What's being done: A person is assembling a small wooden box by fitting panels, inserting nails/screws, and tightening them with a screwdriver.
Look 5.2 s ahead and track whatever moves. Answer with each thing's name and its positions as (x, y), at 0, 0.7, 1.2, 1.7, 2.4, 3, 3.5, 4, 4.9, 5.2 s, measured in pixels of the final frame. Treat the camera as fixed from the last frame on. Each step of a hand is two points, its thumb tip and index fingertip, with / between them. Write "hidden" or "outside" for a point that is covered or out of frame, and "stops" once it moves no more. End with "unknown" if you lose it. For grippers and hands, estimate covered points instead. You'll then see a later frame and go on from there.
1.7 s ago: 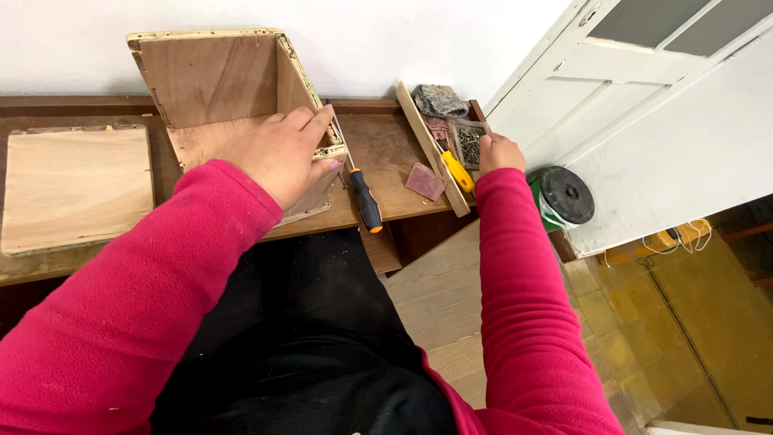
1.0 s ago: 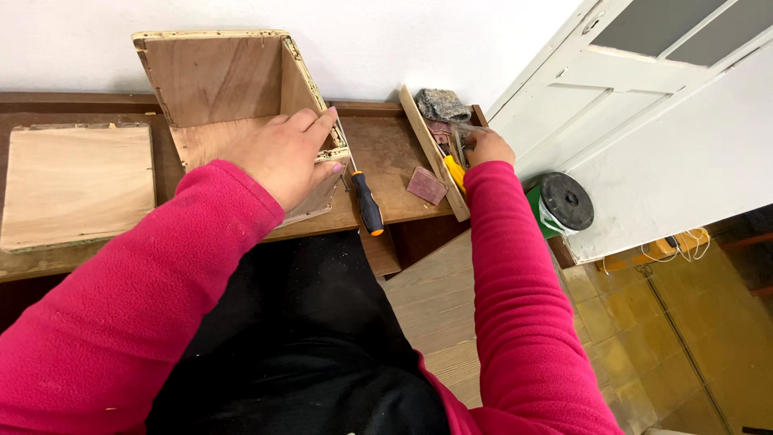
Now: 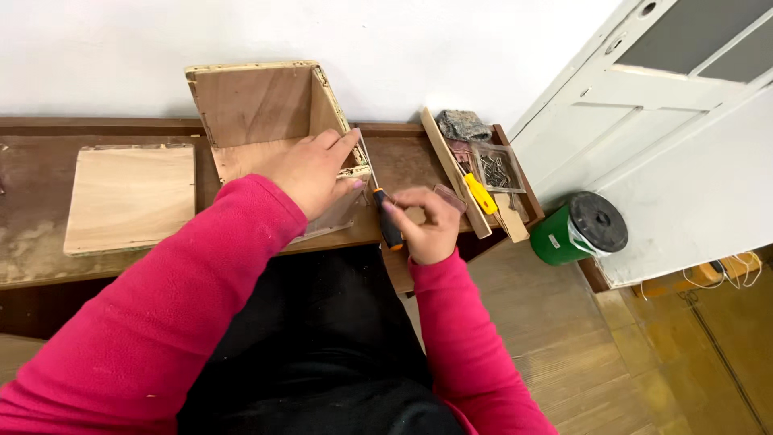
dark metal screw: (468, 170) (356, 209) (358, 199) stops
right hand: (382, 204)/(391, 199) (356, 216)/(362, 211) (355, 212)/(361, 202) (388, 203)/(394, 192) (489, 178)/(488, 174) (367, 227)/(370, 224) (352, 232)/(361, 230) (351, 230)/(354, 226) (356, 232)/(360, 231) (356, 229)/(360, 237)

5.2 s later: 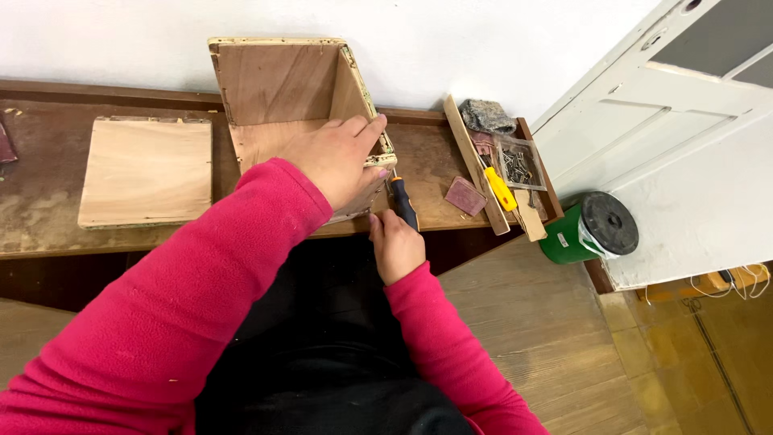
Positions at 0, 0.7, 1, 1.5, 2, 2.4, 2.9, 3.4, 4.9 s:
black and orange screwdriver: (396, 180) (396, 180) (396, 180) (396, 180) (460, 310) (455, 300) (452, 297) (455, 294) (439, 305)
left hand: (381, 171)/(382, 121) (384, 171)/(384, 119) (385, 171)/(384, 120) (384, 167)/(383, 119) (393, 164)/(387, 116) (402, 165)/(389, 114) stops
right hand: (373, 217)/(377, 225) (368, 221)/(378, 229) (372, 217)/(361, 229) (393, 212)/(413, 203) (472, 337)/(472, 316) (462, 325)/(468, 303) (461, 320)/(466, 299) (470, 312)/(472, 296) (445, 330)/(442, 308)

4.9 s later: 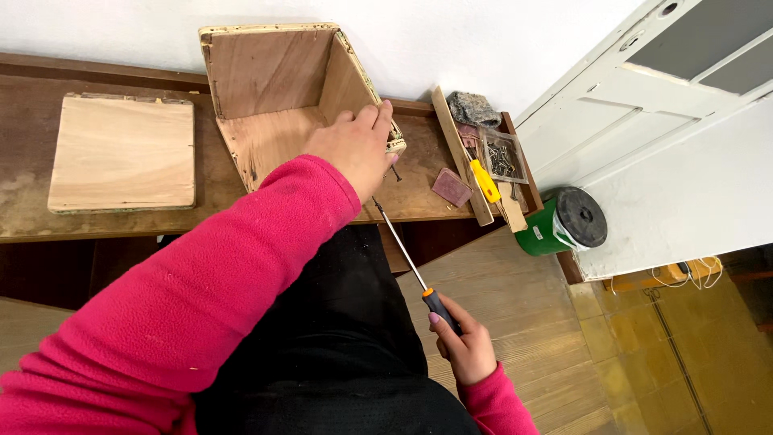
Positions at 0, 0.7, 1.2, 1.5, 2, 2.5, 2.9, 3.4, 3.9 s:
black and orange screwdriver: (428, 292) (425, 295) (442, 283) (430, 289) (439, 281) (442, 280) (426, 286) stops
right hand: (433, 317)/(430, 295) (436, 317)/(424, 300) (453, 309)/(463, 294) (452, 302)/(447, 310) (471, 310)/(466, 304) (459, 319)/(473, 303) (447, 319)/(442, 307) (454, 306)/(431, 320) (454, 306)/(423, 320)

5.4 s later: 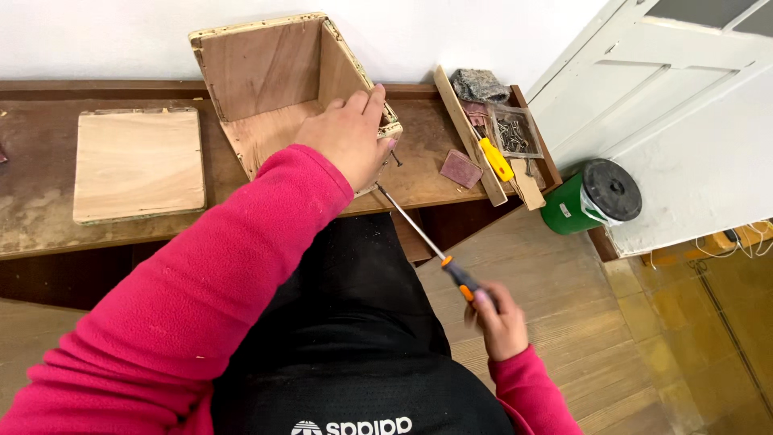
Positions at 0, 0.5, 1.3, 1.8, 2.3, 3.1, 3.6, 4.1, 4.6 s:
right hand: (479, 296)/(472, 294) (468, 296)/(484, 279) (477, 296)/(474, 279) (482, 301)/(481, 282) (480, 300)/(481, 282) (455, 308)/(470, 283) (466, 314)/(478, 294) (462, 294)/(457, 292) (471, 287)/(446, 303)

